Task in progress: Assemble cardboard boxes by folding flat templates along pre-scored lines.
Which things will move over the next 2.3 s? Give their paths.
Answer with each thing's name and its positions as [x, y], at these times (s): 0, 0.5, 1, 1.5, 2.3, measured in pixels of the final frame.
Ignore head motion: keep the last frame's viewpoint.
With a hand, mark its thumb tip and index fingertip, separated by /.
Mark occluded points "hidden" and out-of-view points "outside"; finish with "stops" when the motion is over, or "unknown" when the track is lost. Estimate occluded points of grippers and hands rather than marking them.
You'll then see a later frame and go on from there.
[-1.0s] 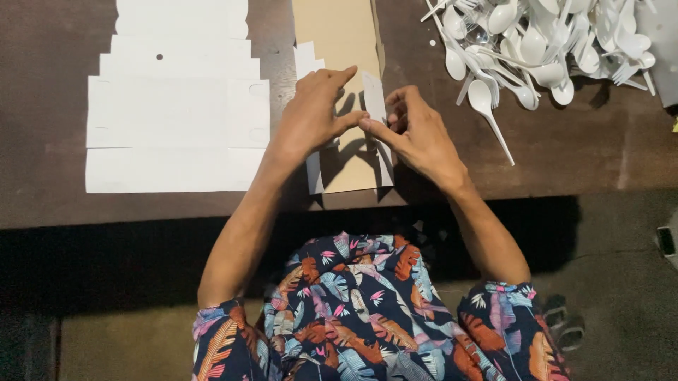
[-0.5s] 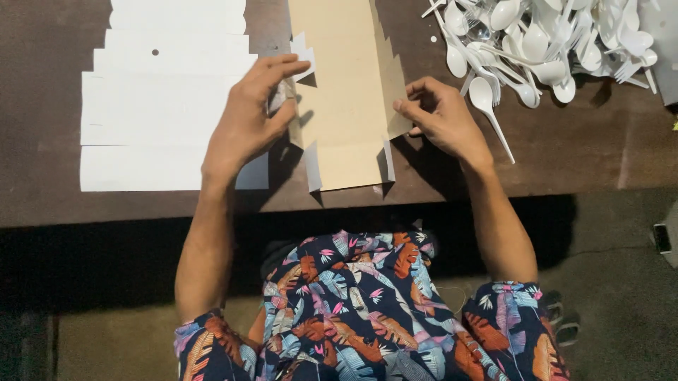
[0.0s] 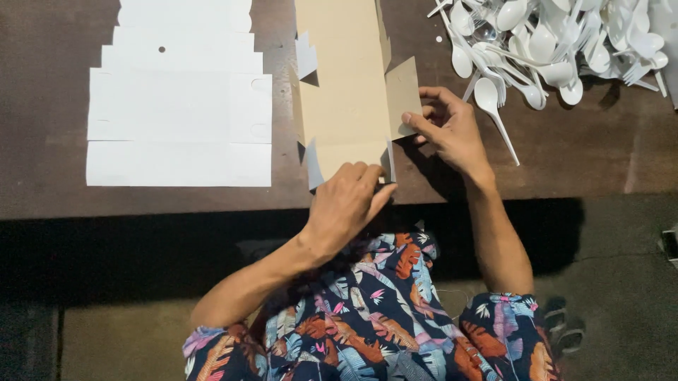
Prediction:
brown cardboard box template: [344, 87] [350, 64] [350, 62] stops
left hand: [391, 191]/[379, 175] [403, 97]/[394, 106] [409, 94]/[399, 117] [412, 95]/[402, 117] [406, 94]/[399, 103]
right hand: [405, 118]/[413, 94] [407, 115]/[424, 81] [411, 111]/[422, 87] [408, 110]/[422, 88] [409, 108]/[411, 102]

